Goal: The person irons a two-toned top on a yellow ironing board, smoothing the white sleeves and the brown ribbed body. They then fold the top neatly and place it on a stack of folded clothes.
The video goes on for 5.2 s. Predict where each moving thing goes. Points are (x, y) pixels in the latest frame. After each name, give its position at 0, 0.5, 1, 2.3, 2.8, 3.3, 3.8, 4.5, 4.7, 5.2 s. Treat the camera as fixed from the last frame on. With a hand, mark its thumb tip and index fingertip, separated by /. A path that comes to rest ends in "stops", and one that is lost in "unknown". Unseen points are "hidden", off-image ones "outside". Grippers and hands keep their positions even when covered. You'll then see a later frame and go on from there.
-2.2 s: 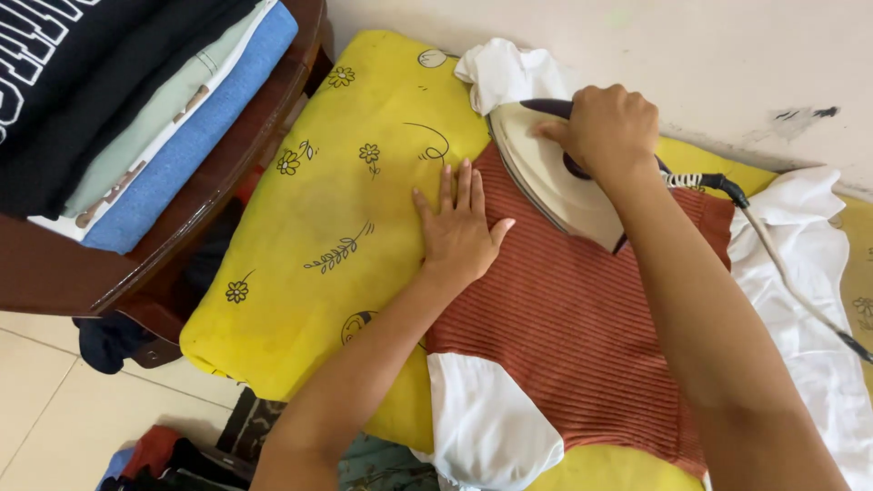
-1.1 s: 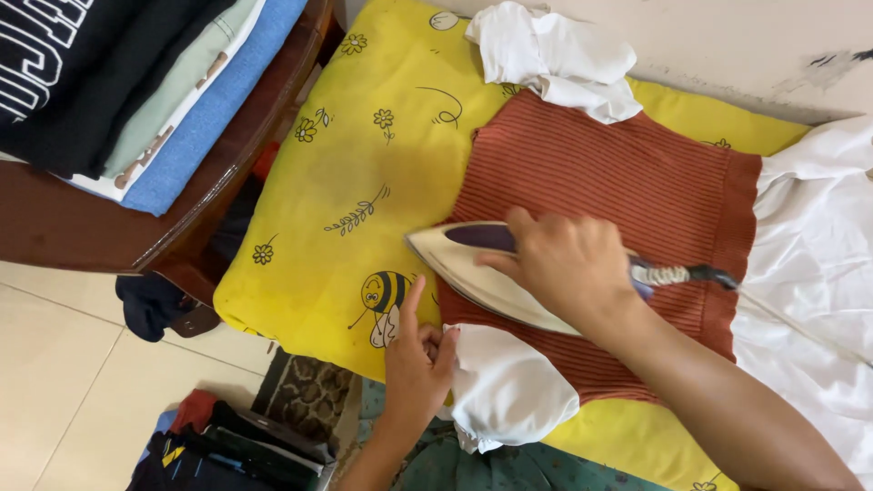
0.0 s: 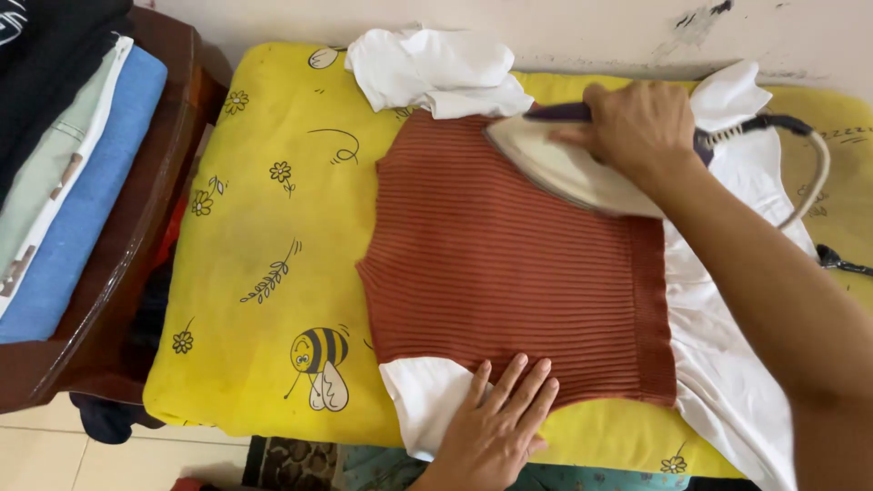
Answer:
cream and purple iron: (593, 161) (584, 300) (634, 132) outside outside outside outside (843, 252) (741, 281) (715, 228)
brown ribbed top with white sleeves and hem: (552, 266) (557, 224) (557, 258) (543, 253) (460, 288) (471, 291) (482, 294) (477, 300) (478, 289) (471, 297)
left hand: (545, 449)/(556, 384) (539, 130)/(540, 131) (512, 90)/(512, 64) (418, 169)/(391, 129) (285, 206)/(285, 181) (580, 178)/(581, 145) (599, 142)/(641, 78) (582, 166)/(568, 160) (582, 148)/(556, 135) (552, 166)/(522, 174)
right hand: (548, 144)/(609, 126) (563, 303)/(595, 275) (592, 103)/(661, 98) (607, 362)/(608, 308) (532, 408)/(507, 376) (712, 117)/(740, 69) (727, 337)/(750, 320) (828, 199)/(835, 168) (696, 233)/(698, 201) (674, 184)/(692, 169)

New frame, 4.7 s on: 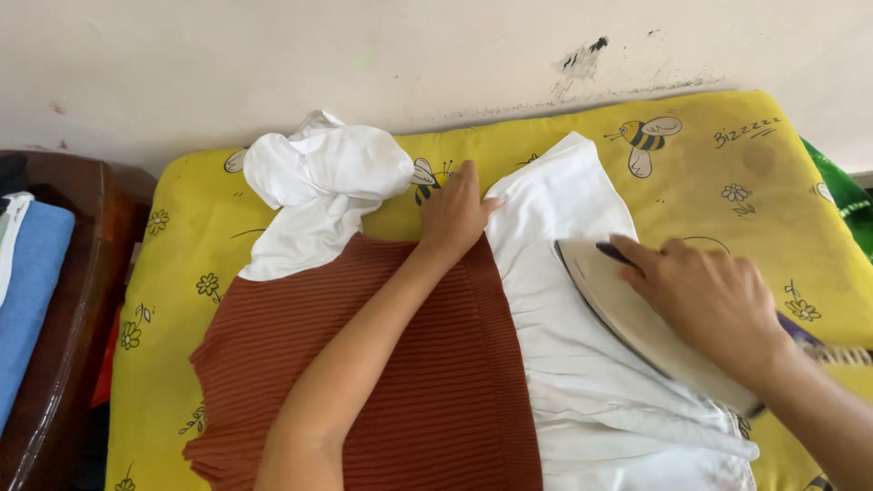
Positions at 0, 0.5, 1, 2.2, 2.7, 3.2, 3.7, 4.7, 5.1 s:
cream and purple iron: (666, 321) (630, 268) (539, 193) (625, 299) (610, 198) (667, 356) (663, 365) (783, 323) (790, 259)
brown ribbed top with white sleeves and hem: (430, 361) (427, 368) (425, 366) (428, 371) (422, 374) (406, 391) (405, 397) (408, 391) (402, 389)
left hand: (500, 199)/(472, 192) (479, 219)/(453, 232) (462, 209)/(450, 212) (476, 216)/(449, 192) (461, 235)/(438, 195) (356, 363)/(326, 308) (351, 360)/(326, 309) (330, 340)/(310, 298) (321, 265)/(280, 256)
right hand: (622, 268)/(618, 233) (589, 223)/(604, 203) (499, 154)/(526, 139) (572, 263)/(608, 244) (565, 170)/(599, 150) (612, 383)/(638, 344) (608, 407)/(628, 364) (722, 289)/(785, 281) (607, 218)/(635, 194)

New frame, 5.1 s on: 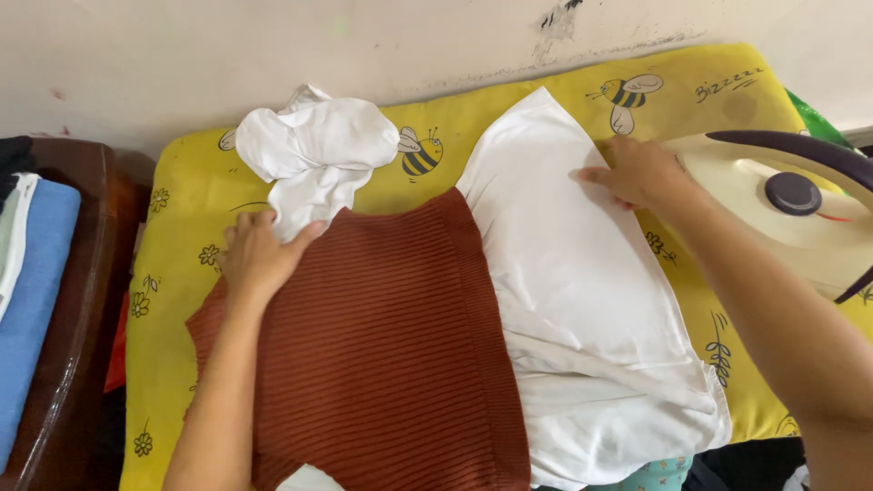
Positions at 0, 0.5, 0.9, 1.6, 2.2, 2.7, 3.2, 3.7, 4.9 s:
cream and purple iron: (777, 207) (777, 207) (777, 207) (777, 207) (731, 283) (543, 222) (615, 354) (632, 286) (757, 385)
brown ribbed top with white sleeves and hem: (396, 341) (394, 256) (385, 249) (386, 265) (380, 271) (378, 275) stops
left hand: (314, 225)/(276, 220) (271, 152)/(256, 148) (449, 349)/(427, 277) (409, 408)/(469, 338) (457, 387)/(506, 333) (469, 377)/(503, 342) (463, 382)/(505, 348) (461, 382)/(503, 350) (455, 380)/(502, 351)
right hand: (589, 172)/(617, 147) (562, 29)/(559, 9) (644, 228)/(687, 255) (736, 323)/(763, 323) (707, 228)/(702, 183) (510, 176)/(506, 152) (599, 301)/(574, 258) (611, 226)/(592, 196) (707, 411)/(746, 382)

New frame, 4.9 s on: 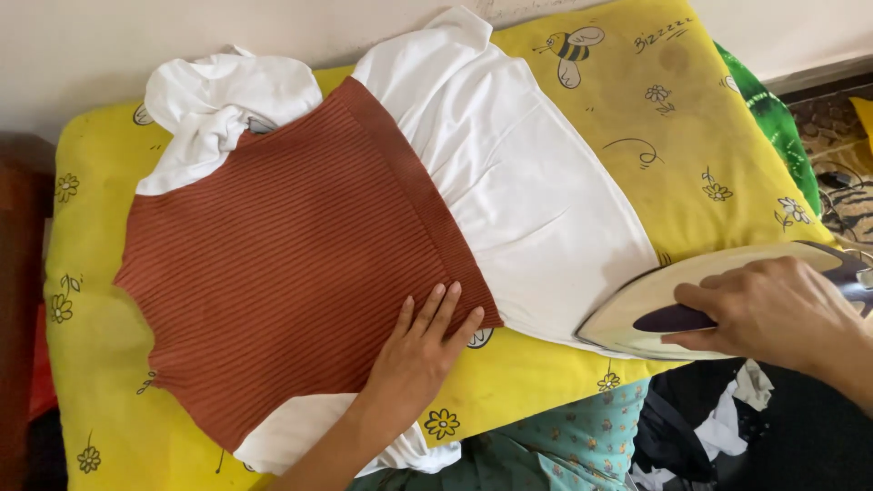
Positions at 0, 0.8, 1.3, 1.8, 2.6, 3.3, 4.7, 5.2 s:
cream and purple iron: (716, 307) (696, 132) (628, 125) stops
brown ribbed top with white sleeves and hem: (341, 252) (348, 246) (352, 244) (351, 184) (322, 205) (323, 200) (376, 260) (394, 274)
left hand: (435, 347)/(479, 311) (419, 380)/(461, 348) (343, 464)/(343, 462) (227, 270)/(256, 258) (188, 343)/(168, 333) (192, 340)/(147, 294) (222, 450)/(150, 386) (374, 377)/(333, 318)
right hand: (670, 341)/(700, 310) (649, 117)/(699, 90) (689, 317)/(672, 291) outside (521, 125)/(553, 103) (531, 115)/(546, 82) (668, 214)/(652, 204) (601, 156)/(583, 146)

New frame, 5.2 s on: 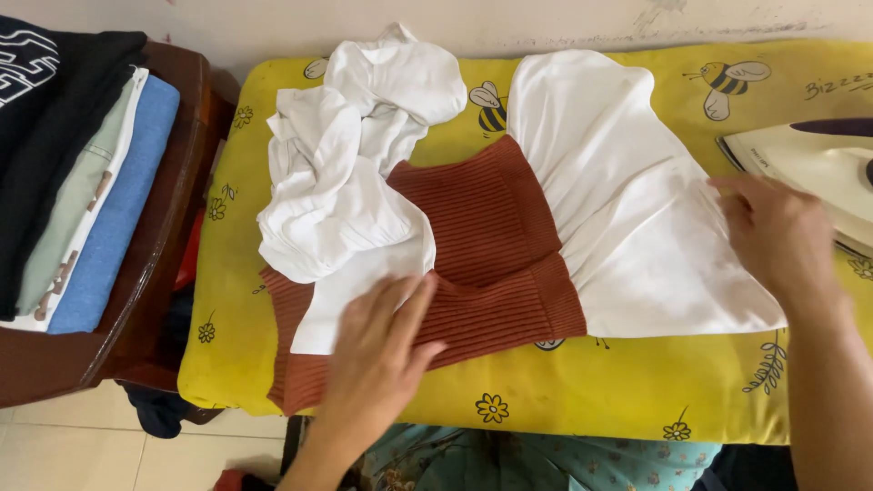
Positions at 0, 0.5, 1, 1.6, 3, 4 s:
cream and purple iron: (821, 175) (821, 175) (821, 175) (821, 175) (727, 208) (699, 338)
left hand: (445, 345)/(427, 278) (583, 321)/(573, 307) (610, 319)/(595, 326) (601, 303)/(591, 316) (592, 305)/(598, 257) (620, 305)/(584, 236)
right hand: (732, 200)/(714, 185) (745, 229)/(749, 213) (774, 252)/(772, 250) (770, 313)/(759, 283) (715, 166)/(713, 155) (645, 293)/(656, 253)

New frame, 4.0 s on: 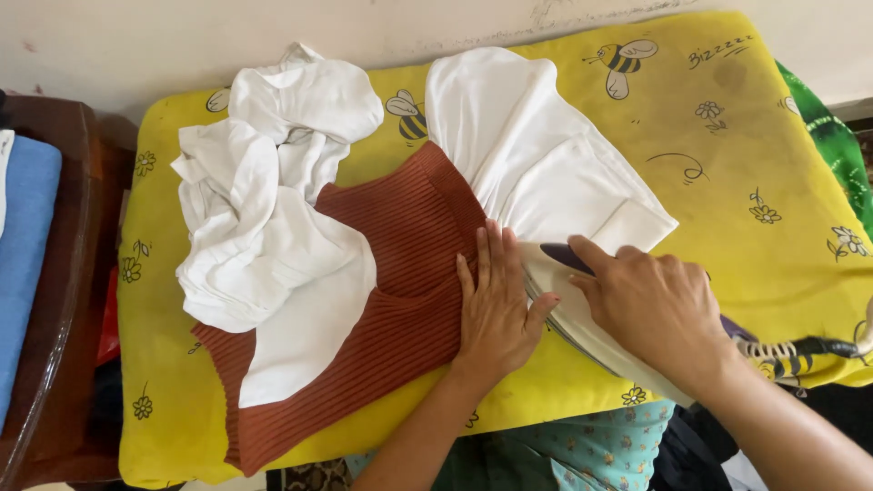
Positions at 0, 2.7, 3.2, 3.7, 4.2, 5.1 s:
cream and purple iron: (621, 316) hidden hidden (619, 134) stops
brown ribbed top with white sleeves and hem: (416, 266) (382, 281) (379, 282) (392, 266) (398, 291) (401, 293)
left hand: (553, 293)/(509, 231) (208, 425)/(189, 392) (206, 470)/(142, 453) (267, 242)/(241, 229) (263, 348)/(265, 335) (267, 352)/(251, 358)
right hand: (574, 276)/(578, 235) (603, 205)/(593, 192) (469, 258)/(449, 223) (452, 106)/(419, 106) (665, 171)/(653, 167) (614, 177)/(627, 156)

